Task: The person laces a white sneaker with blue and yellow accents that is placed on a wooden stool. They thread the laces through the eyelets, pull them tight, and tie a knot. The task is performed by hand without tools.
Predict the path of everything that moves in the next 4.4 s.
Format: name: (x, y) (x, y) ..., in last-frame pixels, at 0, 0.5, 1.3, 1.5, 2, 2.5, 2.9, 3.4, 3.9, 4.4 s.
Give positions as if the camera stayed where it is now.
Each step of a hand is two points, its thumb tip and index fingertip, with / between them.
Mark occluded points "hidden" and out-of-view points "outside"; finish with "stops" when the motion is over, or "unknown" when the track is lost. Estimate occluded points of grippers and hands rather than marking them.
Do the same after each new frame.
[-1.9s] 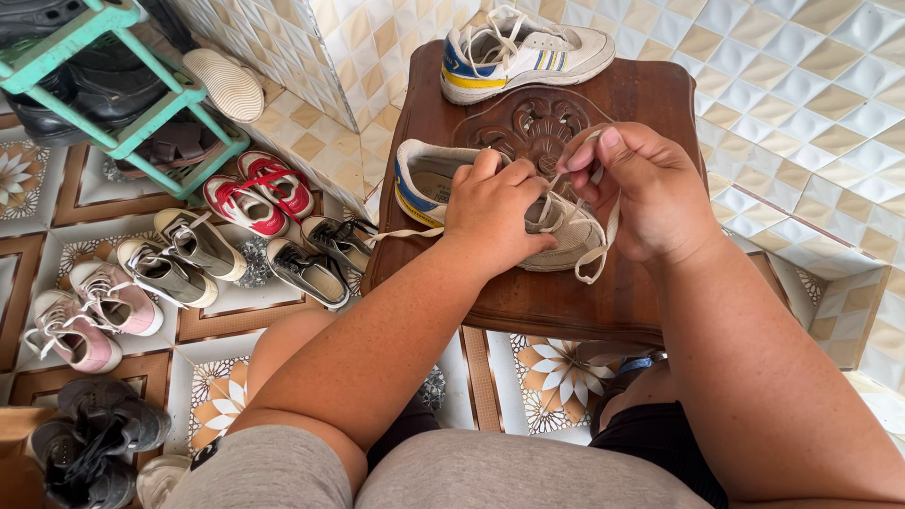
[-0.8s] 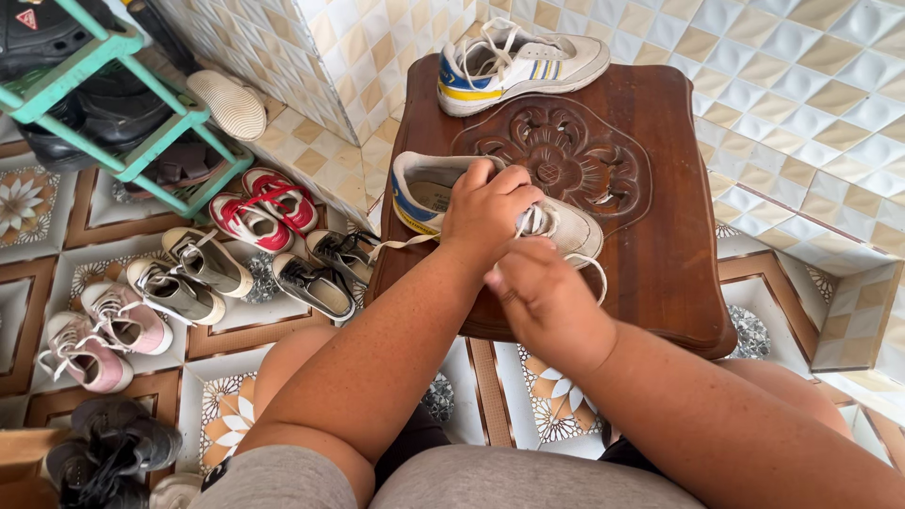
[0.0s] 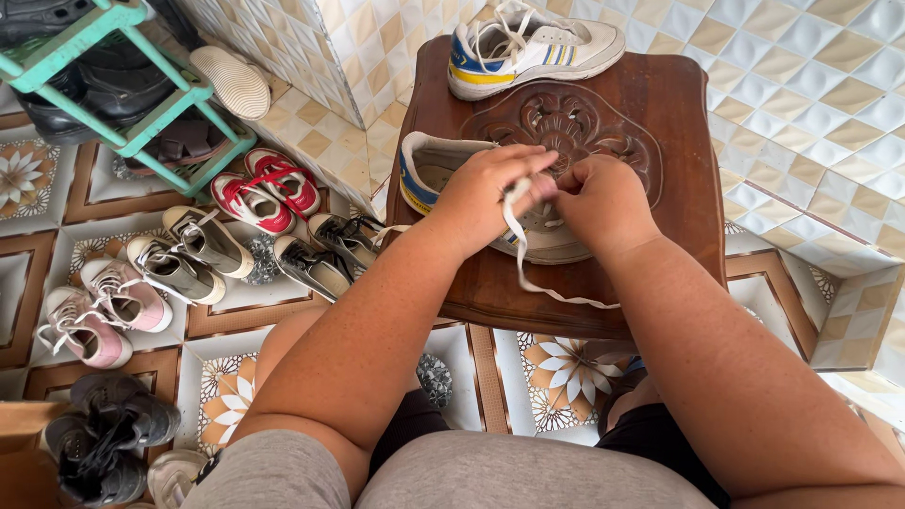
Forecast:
white shoelace: (522, 259) (504, 267) (509, 259) (516, 253) (528, 250) (618, 179) (546, 197) (557, 198) (545, 216) (541, 213)
left hand: (551, 195)/(552, 154) (536, 241)/(550, 157) (538, 238)/(550, 160) (536, 233)/(552, 164) (554, 227)/(518, 206) (536, 217)/(539, 193) (527, 237)/(533, 205) (521, 240)/(525, 229) stops
right hand: (554, 199)/(565, 194) (561, 209)/(549, 207) (573, 184)/(574, 180) (589, 166)/(588, 160) (555, 226)/(546, 200) (692, 159)/(703, 123) (567, 189)/(557, 183) (579, 178)/(571, 170) (550, 210)/(541, 205) (542, 219)/(534, 211)

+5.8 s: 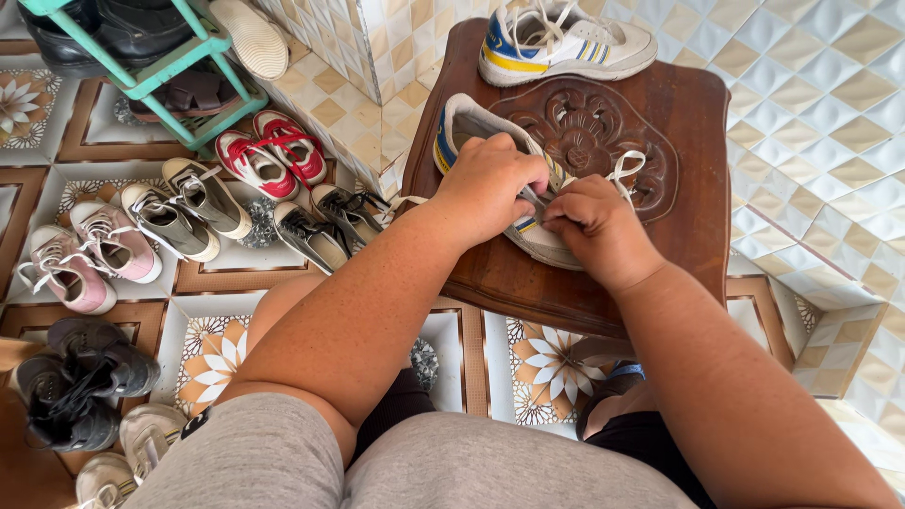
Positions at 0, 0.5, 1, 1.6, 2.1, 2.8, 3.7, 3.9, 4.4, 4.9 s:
white shoelace: (617, 177) (652, 211) (609, 238) (563, 266) (575, 270) (541, 245) (549, 235) (550, 236) (545, 234) (554, 236)
left hand: (533, 213)/(535, 192) (532, 221)/(536, 203) (530, 219)/(542, 204) (536, 226)/(538, 203) (537, 227)/(549, 178) (533, 226)/(549, 178) (531, 229)/(555, 176) (530, 230)/(553, 179) (532, 227)/(559, 179) (532, 220)/(552, 194)
right hand: (551, 224)/(549, 218) outside unknown

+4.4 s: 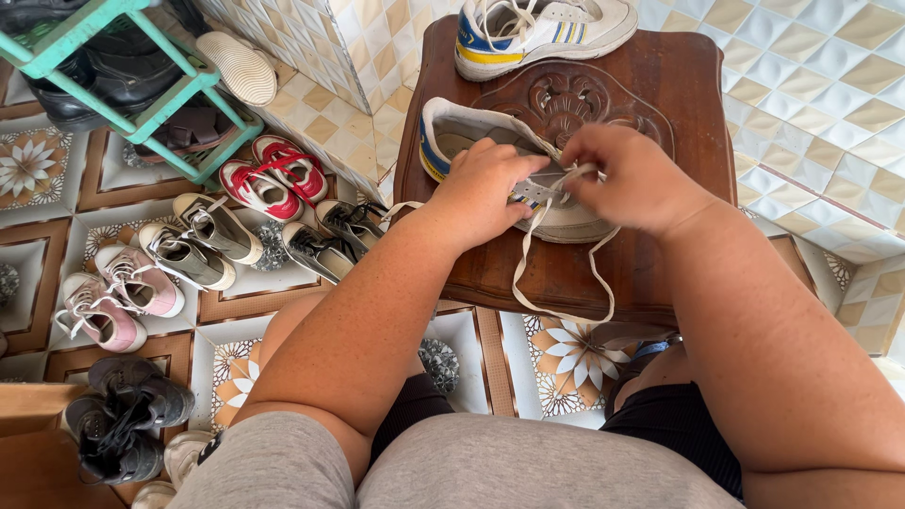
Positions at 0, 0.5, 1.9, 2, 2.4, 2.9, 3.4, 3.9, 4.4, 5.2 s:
white shoelace: (539, 221) (548, 221) (557, 209) (548, 219) (618, 164) (551, 204) (541, 213) (579, 167) (567, 182) (575, 198)
left hand: (526, 216)/(545, 164) (525, 209)/(540, 180) (524, 212)/(542, 195) (524, 212)/(541, 195) (525, 220)/(538, 205) (523, 216)/(539, 201) (522, 216)/(538, 203) (531, 210)/(543, 195) (529, 220)/(543, 209) (528, 213)/(542, 201)
right hand: (568, 180)/(571, 165) (582, 176)/(584, 168) (600, 174)/(576, 158) (579, 200)/(561, 187) (747, 76)/(753, 71) (579, 203)/(567, 189) (575, 202)/(560, 189) (619, 132)/(620, 130) (603, 152)/(592, 152) (582, 217)/(593, 205)

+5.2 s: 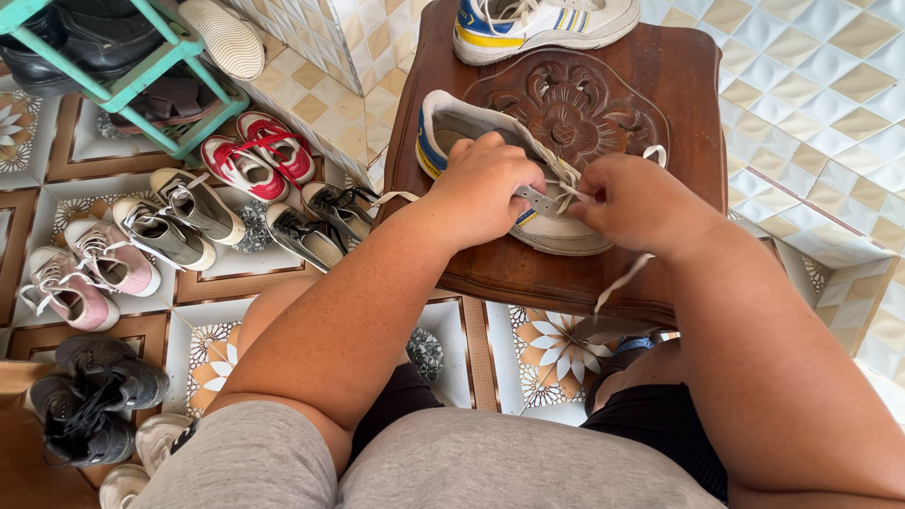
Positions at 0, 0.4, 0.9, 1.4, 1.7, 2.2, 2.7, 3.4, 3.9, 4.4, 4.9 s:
white shoelace: (571, 195) (557, 241) (560, 215) (552, 203) (555, 215) (557, 198) (560, 186) (597, 168) (609, 182) (674, 166) (680, 201)
left hand: (523, 208)/(538, 196) (562, 226)/(535, 197) (577, 222)/(545, 198) (542, 178)/(531, 180) (561, 205)/(545, 197) (539, 199)/(539, 199) (538, 198)/(539, 202) (537, 203)/(540, 203) stops
right hand: (577, 215)/(588, 203) (579, 297)/(561, 296) (572, 172)/(584, 181) (574, 178)/(575, 183) (568, 185)/(574, 183) (590, 158)/(595, 145) (598, 135)/(601, 130) (714, 100)/(697, 73) (782, 80)/(753, 46) outside (864, 81)/(854, 46)

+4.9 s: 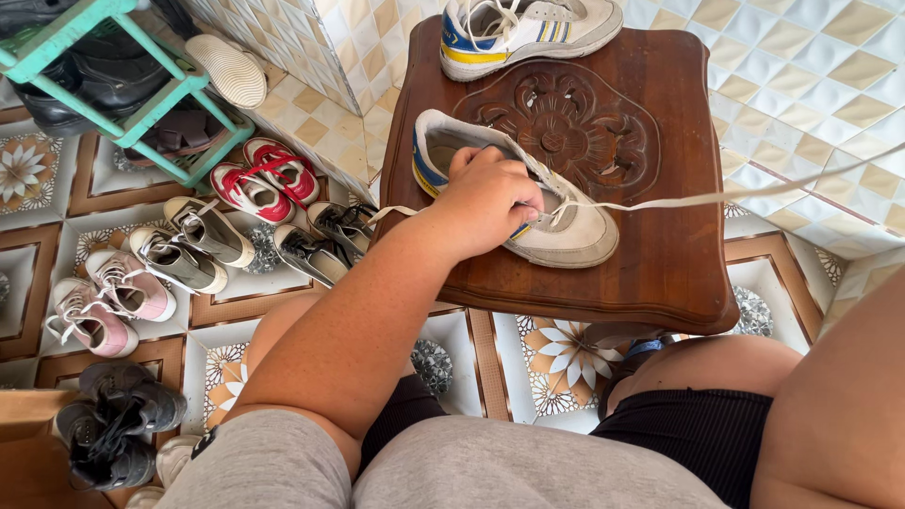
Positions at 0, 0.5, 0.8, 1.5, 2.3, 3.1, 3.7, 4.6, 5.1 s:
white sneaker with blue and yellow accents: (516, 191) (491, 196) (485, 198) (489, 199) (489, 199) (489, 199) (499, 191) (486, 201) (486, 201)
white shoelace: (672, 202) (603, 243) (540, 227) (558, 174) (577, 177) (577, 187) (513, 167) (543, 198) (536, 129)
left hand: (530, 217)/(534, 217) (502, 225)/(503, 227) (496, 228)/(499, 233) (513, 186)/(508, 182) (586, 212)/(593, 144) (541, 189)/(554, 139) (493, 172)/(494, 170) (527, 182)/(516, 173) (449, 133)/(442, 113)
right hand: (840, 76)/(827, 43) (612, 214)/(613, 174) (539, 241)/(552, 225) (651, 168)/(646, 140) (618, 172)/(617, 161) (630, 147)/(626, 130) (533, 235)/(534, 224) (533, 230)/(529, 203) (713, 105)/(711, 102)

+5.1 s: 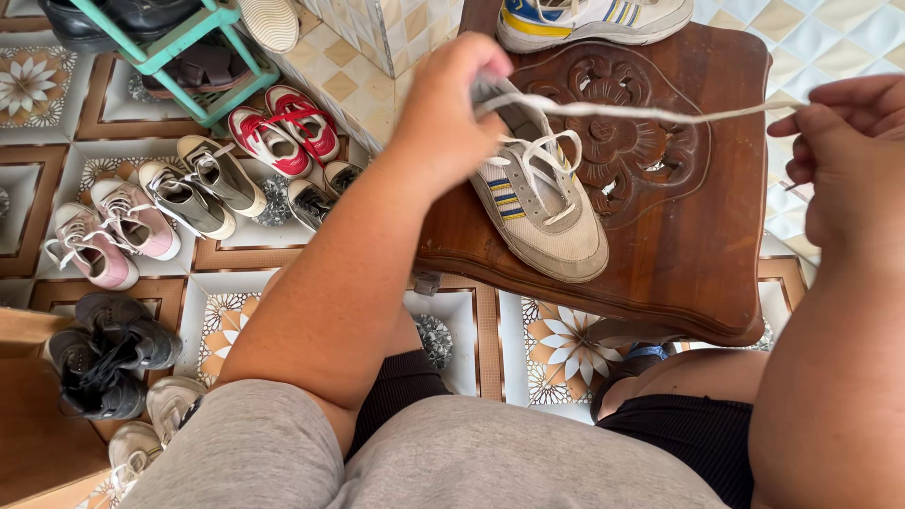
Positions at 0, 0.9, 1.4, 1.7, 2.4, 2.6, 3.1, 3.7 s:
white sneaker with blue and yellow accents: (533, 184) (533, 184) (533, 172) (536, 164) (527, 165) stops
white shoelace: (594, 112) (587, 163) (543, 137) (560, 132) (556, 133) (557, 131) (554, 133) (551, 141)
left hand: (500, 102)/(498, 79) (584, 158)/(588, 148) (587, 186)/(582, 183) (566, 189)/(560, 192) (568, 200)/(558, 186) (571, 203)/(560, 185) (572, 207)/(562, 183) (568, 197)/(557, 190)
right hand: (788, 112)/(786, 108) (620, 164)/(624, 154) (578, 200)/(590, 190) (587, 190)/(586, 191) (587, 184)/(585, 183) (588, 183)/(584, 183) (583, 185)/(579, 184) (581, 189)/(576, 189)

